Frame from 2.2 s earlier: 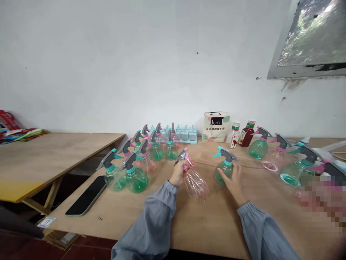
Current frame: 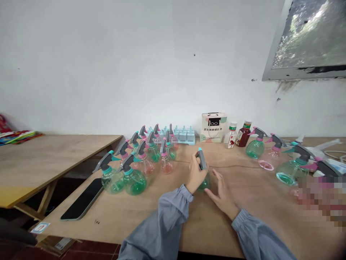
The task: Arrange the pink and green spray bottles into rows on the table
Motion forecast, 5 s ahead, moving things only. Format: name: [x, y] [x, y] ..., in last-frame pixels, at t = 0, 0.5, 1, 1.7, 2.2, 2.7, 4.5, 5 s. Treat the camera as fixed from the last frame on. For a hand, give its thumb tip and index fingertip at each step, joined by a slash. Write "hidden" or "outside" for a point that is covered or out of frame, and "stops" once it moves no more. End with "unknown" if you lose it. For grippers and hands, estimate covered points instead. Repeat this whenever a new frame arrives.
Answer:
green spray bottle with teal trigger: [203, 174] [192, 179] [191, 187] [193, 190] [192, 193] [179, 185] [161, 179] [161, 179]
pink spray bottle: [314, 188] hidden hidden [223, 169] [223, 169] [223, 169] [193, 179] [199, 179]

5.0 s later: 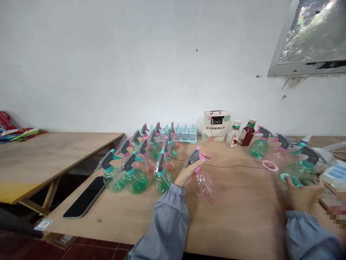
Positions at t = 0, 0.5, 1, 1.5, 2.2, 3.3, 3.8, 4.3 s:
pink spray bottle: [202, 179] [200, 183] [199, 186] [198, 184] [191, 172] [190, 146] [189, 138] [189, 140]
green spray bottle with teal trigger: [300, 170] [279, 172] [248, 168] [247, 168] [244, 168] [243, 168] [238, 168] [220, 173]
left hand: [204, 159]/[205, 153] [199, 156]/[200, 159] [195, 155]/[196, 161] [195, 155]/[197, 160] [202, 159]/[193, 150] [193, 149]/[184, 148] [193, 140]/[182, 139] [227, 168]/[213, 151]
right hand: [283, 175]/[317, 178] [267, 175]/[291, 178] [241, 174]/[255, 170] [240, 174]/[254, 169] [239, 174]/[252, 169] [237, 176]/[250, 168] [233, 177]/[245, 168] [213, 184]/[225, 173]

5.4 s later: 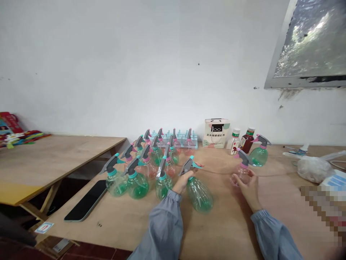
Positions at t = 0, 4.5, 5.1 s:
green spray bottle with teal trigger: [198, 190] [187, 151] [187, 151]
green spray bottle with pink trigger: [259, 154] hidden [238, 182]
left hand: [195, 172]/[199, 168] [195, 172]/[199, 168] [191, 169]/[192, 174]

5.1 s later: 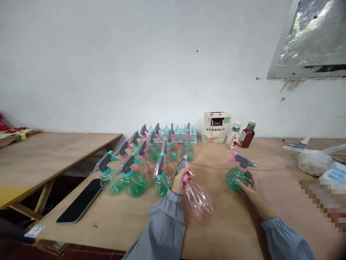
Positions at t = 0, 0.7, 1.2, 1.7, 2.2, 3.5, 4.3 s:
pink spray bottle: [197, 196] [198, 202] [193, 189] [186, 167] stops
green spray bottle with pink trigger: [238, 177] [235, 180] [235, 183] [234, 188] [225, 191] [216, 193] [212, 197]
left hand: [190, 166]/[191, 170] [193, 168]/[192, 172] [196, 166]/[195, 167] [193, 160]/[188, 156] [195, 174]/[184, 160] [196, 176]/[183, 163] [196, 175]/[185, 164]
right hand: [236, 179]/[242, 168] [236, 184]/[240, 172] [235, 186]/[238, 174] [230, 176]/[224, 161] [222, 181]/[221, 159] [219, 166]/[213, 164] [217, 167]/[211, 168]

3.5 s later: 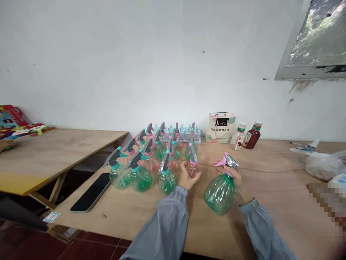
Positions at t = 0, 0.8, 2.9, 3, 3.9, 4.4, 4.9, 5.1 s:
green spray bottle with teal trigger: [191, 146] [191, 146] [191, 146] [191, 146] [192, 144] [196, 152] [194, 161] [193, 162]
pink spray bottle: [192, 165] [193, 166] [199, 168] [199, 169] [215, 182] [213, 184] [208, 184] [206, 185]
green spray bottle with pink trigger: [221, 190] [217, 193] hidden hidden [261, 152] stops
left hand: [200, 174]/[188, 161] [200, 174]/[190, 163] [206, 180]/[196, 164] [206, 181]/[197, 165] [198, 148]/[186, 140] [204, 154]/[196, 148] [201, 168]/[194, 156] [201, 168]/[192, 157]

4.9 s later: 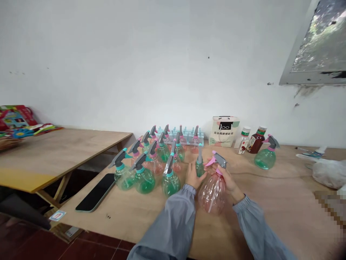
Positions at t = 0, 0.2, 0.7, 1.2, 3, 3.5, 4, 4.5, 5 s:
green spray bottle with teal trigger: [199, 165] [198, 167] [197, 165] [196, 166] [197, 166] [196, 165] [196, 166] [210, 174] [226, 188]
pink spray bottle: [212, 189] [210, 190] [208, 188] [209, 192] hidden hidden hidden [282, 168] [282, 168]
left hand: [205, 173]/[197, 160] [205, 172]/[196, 160] [202, 171]/[193, 159] [202, 171]/[194, 159] [203, 171]/[193, 159] [202, 171]/[193, 159] [203, 171]/[193, 159] [211, 182]/[207, 166] [206, 159]/[201, 151]
right hand: [217, 166]/[207, 161] [212, 169]/[204, 160] [214, 165]/[212, 169] [211, 169]/[207, 171] unknown

